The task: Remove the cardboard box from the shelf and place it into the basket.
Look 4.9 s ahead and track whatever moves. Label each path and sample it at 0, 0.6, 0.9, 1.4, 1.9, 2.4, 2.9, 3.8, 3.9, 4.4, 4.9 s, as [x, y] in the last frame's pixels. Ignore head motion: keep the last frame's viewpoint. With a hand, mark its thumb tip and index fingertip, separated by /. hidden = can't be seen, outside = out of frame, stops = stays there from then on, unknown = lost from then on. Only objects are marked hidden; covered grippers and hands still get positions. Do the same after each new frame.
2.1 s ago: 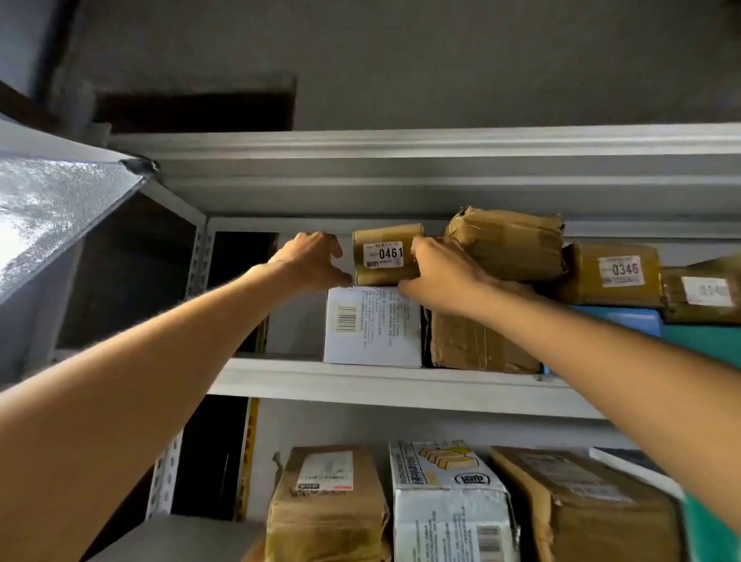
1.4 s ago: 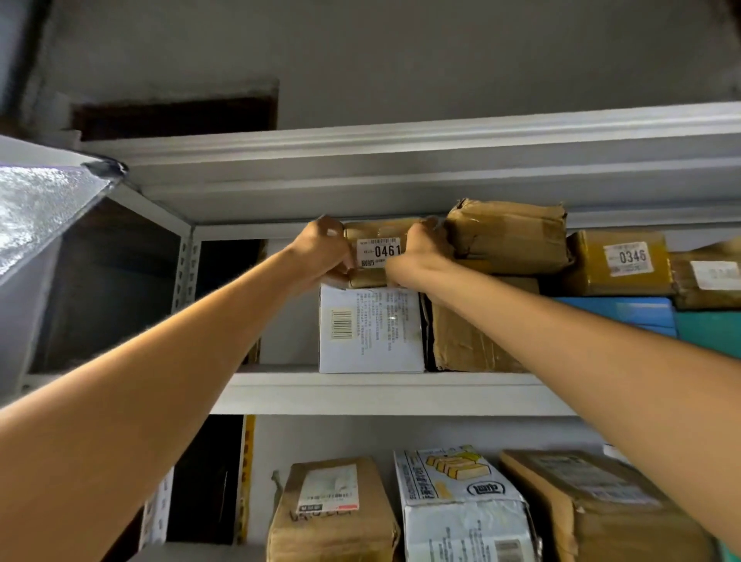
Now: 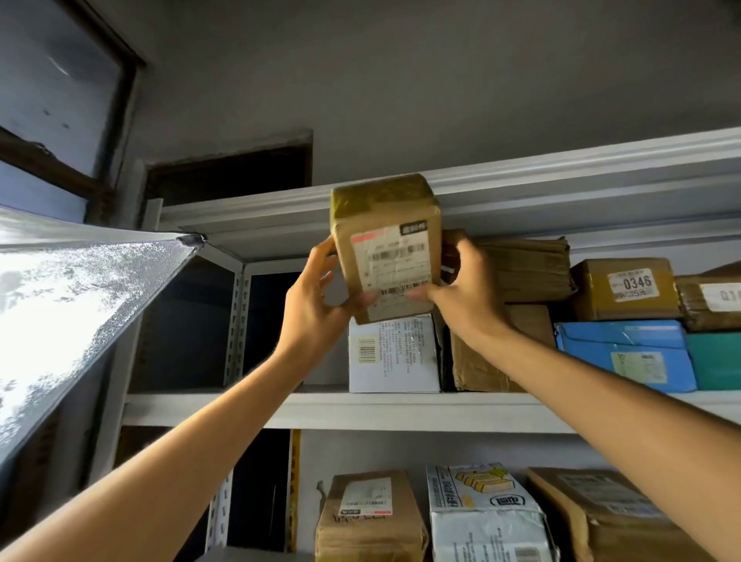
small brown box labeled 0461: [388, 247] [386, 235] [365, 214] [354, 237] [279, 350] [277, 363] [275, 366] stops
white printed toast box: [394, 353] [394, 353] [394, 353] [394, 353] [394, 353] [394, 353] [394, 353] [394, 353] [394, 353] [390, 355] [379, 344]
left hand: [378, 290]/[342, 237] [377, 273]/[340, 214] [296, 223]/[344, 233] [342, 233]/[346, 241] [277, 345]/[273, 340] [274, 361]/[265, 360] [274, 366]/[264, 357] [340, 382]/[341, 333] [347, 386]/[349, 335] [378, 363]/[360, 308] [352, 317]/[334, 337]
right hand: [404, 288]/[425, 246] [406, 267]/[407, 245] [356, 262]/[393, 174] [374, 220]/[406, 206] [296, 345]/[321, 322] [300, 372]/[310, 355] [309, 371]/[310, 363] [390, 349]/[391, 337] [403, 352]/[406, 339] [417, 354]/[436, 304] [396, 312]/[438, 303]

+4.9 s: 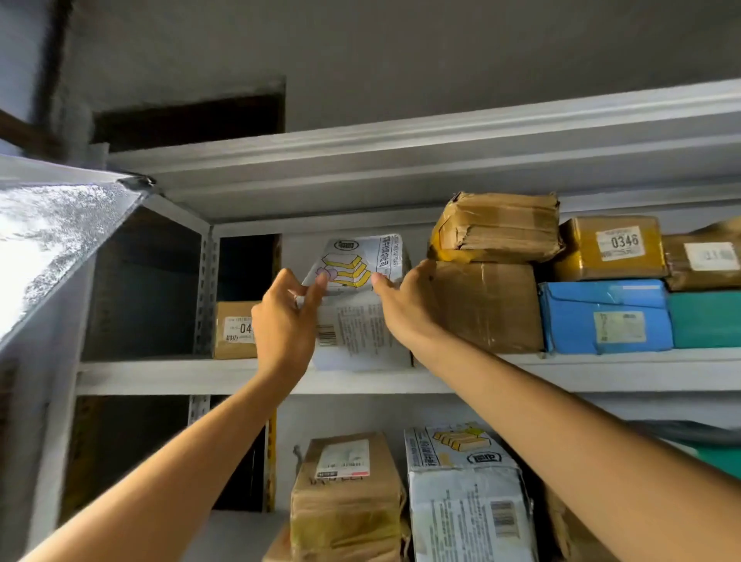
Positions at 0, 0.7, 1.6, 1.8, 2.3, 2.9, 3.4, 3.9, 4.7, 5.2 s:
white printed toast box: [357, 304] [349, 258] [372, 218] [365, 220] [337, 218] [368, 252] [342, 312] [321, 316] [328, 314] [328, 314]
left hand: [327, 275]/[308, 297] [320, 318]/[278, 266] [378, 330]/[308, 223] [343, 300]/[297, 226] [331, 280]/[330, 262] [348, 262]/[344, 243] [329, 331]/[309, 317] [307, 335]/[285, 317] [339, 333]/[330, 291] [452, 349]/[436, 328]
right hand: [375, 270]/[420, 262] [374, 299]/[408, 246] [410, 259]/[411, 243] [389, 261]/[409, 237] [384, 310]/[404, 192] [389, 237]/[421, 213] [352, 326]/[376, 300] [333, 326]/[355, 302] [365, 339]/[378, 307] [506, 358]/[506, 328]

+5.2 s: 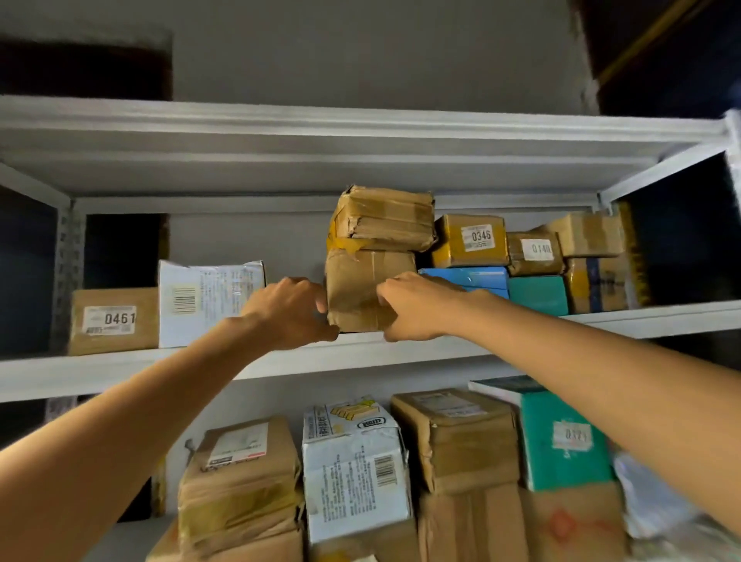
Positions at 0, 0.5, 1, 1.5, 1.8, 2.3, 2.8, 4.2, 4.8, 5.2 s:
crumpled flat box with yellow tape: [383, 219] [383, 219] [383, 219] [385, 218] [390, 226] [394, 227] [398, 217] outside hidden hidden
left hand: [342, 328]/[329, 310] [354, 296]/[333, 289] [335, 278]/[323, 254] [368, 202]/[347, 190] [367, 222]/[354, 201] [364, 230]/[357, 212] [372, 236]/[357, 215] outside unknown
right hand: [386, 333]/[388, 308] [434, 315]/[437, 298] [441, 252]/[453, 239] [403, 230]/[424, 204] [404, 208]/[426, 207] [410, 220]/[431, 225] [423, 234]/[426, 212] outside unknown

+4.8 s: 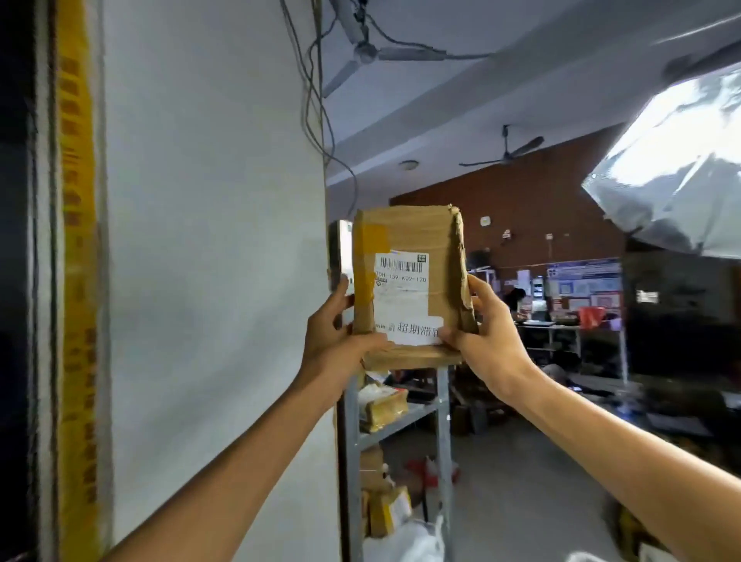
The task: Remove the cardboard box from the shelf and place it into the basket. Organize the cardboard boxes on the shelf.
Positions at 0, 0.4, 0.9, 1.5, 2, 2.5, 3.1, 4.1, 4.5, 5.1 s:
crumpled flat box with yellow tape: [410, 286] [540, 368] [604, 471] outside outside outside outside outside hidden hidden
left hand: [390, 340]/[357, 276] [521, 414]/[489, 359] [574, 502]/[559, 455] outside outside outside outside [447, 504]/[448, 497] [318, 529]/[313, 514] outside
right hand: [442, 334]/[451, 276] [571, 411]/[578, 361] [616, 508]/[625, 472] outside outside outside outside [467, 506]/[468, 488] [335, 516]/[322, 489] outside

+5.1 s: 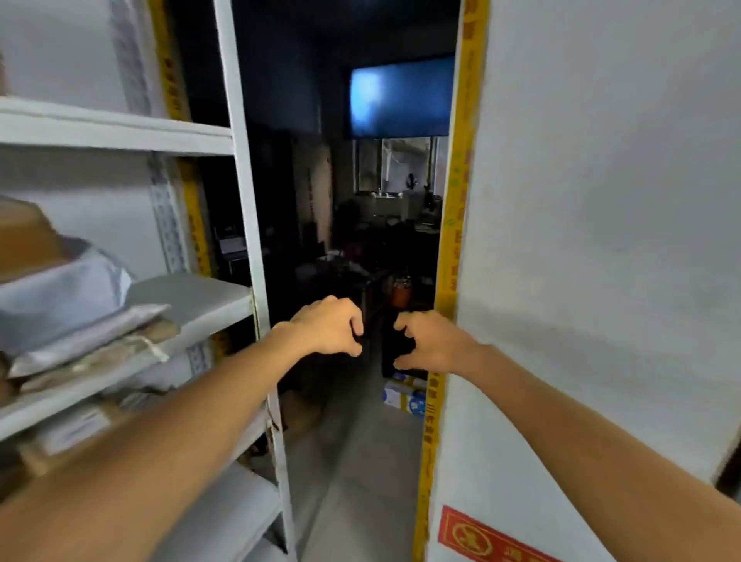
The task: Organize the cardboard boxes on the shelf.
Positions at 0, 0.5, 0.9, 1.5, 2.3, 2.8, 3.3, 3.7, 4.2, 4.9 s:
left hand: [363, 352]/[364, 335] [78, 373]/[78, 346] outside unknown
right hand: [392, 366]/[395, 324] [131, 355]/[138, 305] outside unknown

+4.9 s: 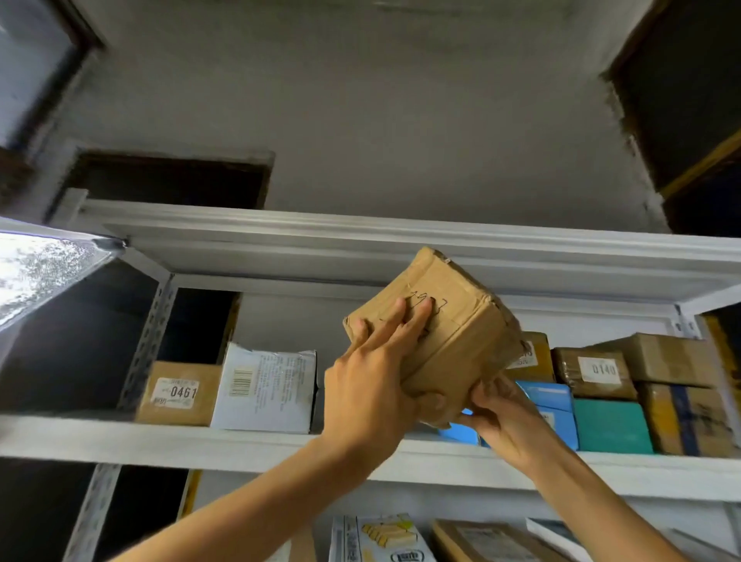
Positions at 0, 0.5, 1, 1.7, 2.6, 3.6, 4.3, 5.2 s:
plain brown box with clear tape: [434, 334] [390, 343] [423, 328] [380, 389] [363, 388] [357, 384] stops
small yellow-brown box labeled 0346: [530, 356] [530, 356] [530, 356] [530, 356] [530, 356] [530, 356] [530, 356] [525, 332]
left hand: [454, 397]/[437, 294] [375, 384]/[359, 333] [406, 317]/[401, 307] [365, 378]/[356, 378] [348, 401]/[335, 359] [475, 398]/[459, 377] [487, 361]/[468, 353] [506, 346]/[478, 330]
right hand: [476, 390]/[454, 355] [406, 416]/[437, 308] [454, 300]/[454, 314] [402, 373]/[415, 365] [384, 404]/[407, 370] [554, 406]/[571, 394] [565, 360]/[572, 336] [547, 347]/[560, 337]

